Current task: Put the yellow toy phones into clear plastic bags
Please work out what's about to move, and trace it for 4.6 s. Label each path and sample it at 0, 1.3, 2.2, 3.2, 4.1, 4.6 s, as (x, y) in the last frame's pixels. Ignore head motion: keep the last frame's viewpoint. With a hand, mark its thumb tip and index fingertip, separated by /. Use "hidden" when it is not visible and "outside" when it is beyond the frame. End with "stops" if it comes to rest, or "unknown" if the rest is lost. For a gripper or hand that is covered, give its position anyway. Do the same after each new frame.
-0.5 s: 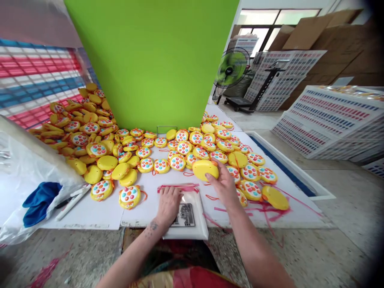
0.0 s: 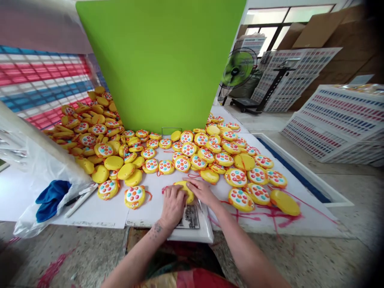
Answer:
yellow toy phone: (185, 192) (183, 215) (185, 213) (184, 211) (187, 210) (269, 143)
clear plastic bag: (188, 213) (185, 211) (185, 212) (185, 210) (188, 211) (274, 142)
thin red adhesive backing strip: hidden hidden hidden hidden (225, 217) (261, 198)
left hand: (184, 196)/(185, 195) (171, 191)/(172, 194) (177, 194)/(183, 192) (177, 192)/(176, 195) (172, 191)/(169, 201) (179, 193)/(176, 202)
right hand: (186, 184)/(180, 181) (182, 191)/(175, 185) (180, 187)/(170, 179) (207, 190)/(211, 197) (203, 188)/(200, 195) (281, 170)/(275, 163)

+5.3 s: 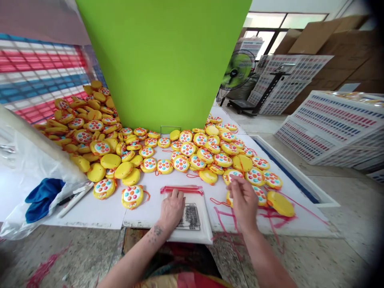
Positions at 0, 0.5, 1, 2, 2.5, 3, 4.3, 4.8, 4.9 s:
yellow toy phone: (164, 166) (163, 167) (172, 174) (181, 177) (186, 179) (187, 200) (185, 215) stops
left hand: (183, 198)/(182, 200) (181, 201)/(182, 195) (182, 200)/(183, 196) (186, 196)/(183, 197) (187, 200)/(187, 200) (187, 197)/(187, 196) (175, 192)/(177, 197) (178, 193)/(184, 192) (179, 195)/(185, 194)
right hand: (234, 182)/(231, 176) (157, 177)/(155, 161) (175, 181)/(166, 167) unknown

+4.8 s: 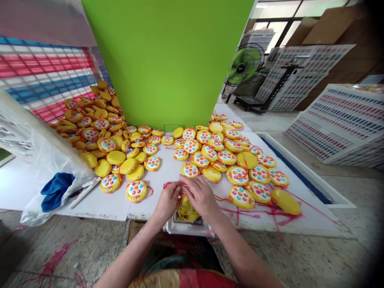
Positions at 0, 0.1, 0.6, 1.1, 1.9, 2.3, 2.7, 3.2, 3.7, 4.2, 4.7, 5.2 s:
yellow toy phone: (187, 208) (187, 210) (190, 206) (189, 203) (190, 203) (189, 204) (189, 204) (190, 202) (289, 154) hidden hidden hidden
yellow toy phone: (242, 197) (242, 197) (242, 197) (242, 197) (242, 197) (242, 197) (242, 197) (242, 197) (242, 197) (236, 191) (212, 170) (189, 194)
clear plastic bag: (188, 209) (188, 210) (191, 206) (191, 204) (191, 201) (190, 205) (191, 205) (190, 203) (293, 156) hidden hidden hidden
thin red adhesive backing strip: hidden hidden (246, 163) (228, 208) hidden hidden hidden hidden hidden hidden hidden hidden
left hand: (180, 187)/(185, 187) (181, 189)/(186, 188) (177, 186)/(182, 187) (182, 187)/(183, 190) (181, 188)/(184, 185) (175, 191)/(175, 194) (180, 188)/(175, 197) (180, 184)/(179, 190) (184, 191)/(185, 188) (187, 193)/(186, 191) stops
right hand: (186, 187)/(179, 175) (185, 186)/(176, 175) (244, 172)/(249, 169) (237, 209)/(225, 208) (202, 189)/(200, 188) (204, 190)/(202, 191) (201, 188)/(198, 180) (198, 184)/(194, 188) (288, 178)/(282, 172) (230, 195)/(232, 184) (214, 173)/(215, 162) (190, 181)/(185, 181)

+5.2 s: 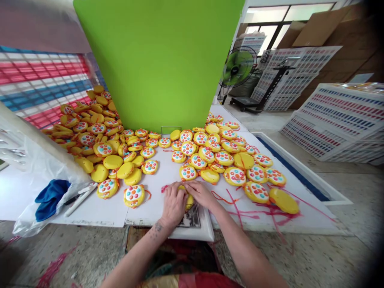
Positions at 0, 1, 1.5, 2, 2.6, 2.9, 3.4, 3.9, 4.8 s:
yellow toy phone: (187, 197) (185, 213) (187, 209) (190, 212) (193, 210) (192, 211) (187, 207) (187, 208) (190, 210)
thin red adhesive backing strip: hidden hidden hidden hidden (227, 200) (221, 193) (237, 198) hidden hidden
left hand: (185, 195)/(187, 194) (173, 190)/(174, 192) (175, 187)/(174, 191) (181, 192)/(186, 193) (178, 186)/(180, 189) (187, 191)/(186, 188) (179, 187)/(177, 192) (180, 189)/(180, 190) (178, 192)/(181, 188)
right hand: (187, 184)/(183, 184) (179, 189)/(172, 181) (189, 183)/(183, 177) (184, 185)/(177, 176) (241, 204)/(237, 202) (234, 198)/(230, 196) (248, 199)/(242, 192) (229, 199)/(229, 192) (206, 195)/(203, 193)

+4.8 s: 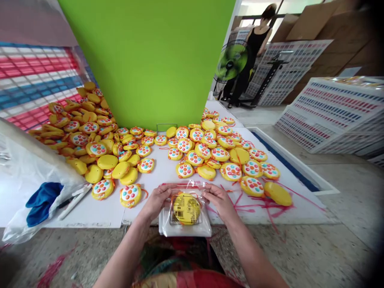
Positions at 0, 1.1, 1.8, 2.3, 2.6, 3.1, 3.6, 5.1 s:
yellow toy phone: (187, 208) (266, 147) hidden hidden hidden hidden hidden hidden
yellow toy phone: (185, 170) (185, 170) (181, 167) (198, 186) (190, 179) (184, 197) (185, 210) (187, 211)
clear plastic bag: (187, 207) (269, 147) hidden hidden hidden hidden hidden hidden
left hand: (174, 191)/(178, 186) (180, 194)/(182, 191) (184, 195)/(184, 196) (185, 193)/(179, 178) (185, 195)/(186, 193) (182, 192)/(184, 192) (182, 189)/(184, 192) (176, 190)/(180, 189)
right hand: (202, 192)/(200, 190) (273, 170)/(265, 162) (184, 176)/(178, 165) (201, 189)/(198, 180) (195, 180)/(191, 170) (187, 177)/(183, 176) (193, 182)/(188, 174) unknown

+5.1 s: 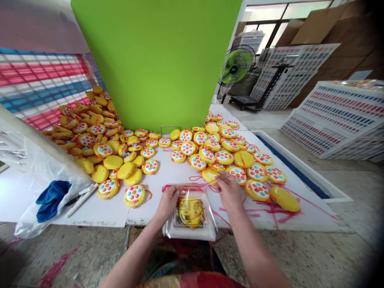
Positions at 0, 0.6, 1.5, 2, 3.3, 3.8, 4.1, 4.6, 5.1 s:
yellow toy phone: (284, 198) (284, 198) (284, 198) (284, 198) (308, 201) (217, 177) (193, 184) (190, 183) (188, 175)
left hand: (180, 191)/(184, 190) (182, 191)/(182, 193) (176, 194)/(176, 198) (179, 189)/(180, 196) (187, 196)/(186, 196) (187, 194)/(184, 181) (187, 196)/(185, 193) (185, 196)/(185, 190) (187, 195)/(188, 190)

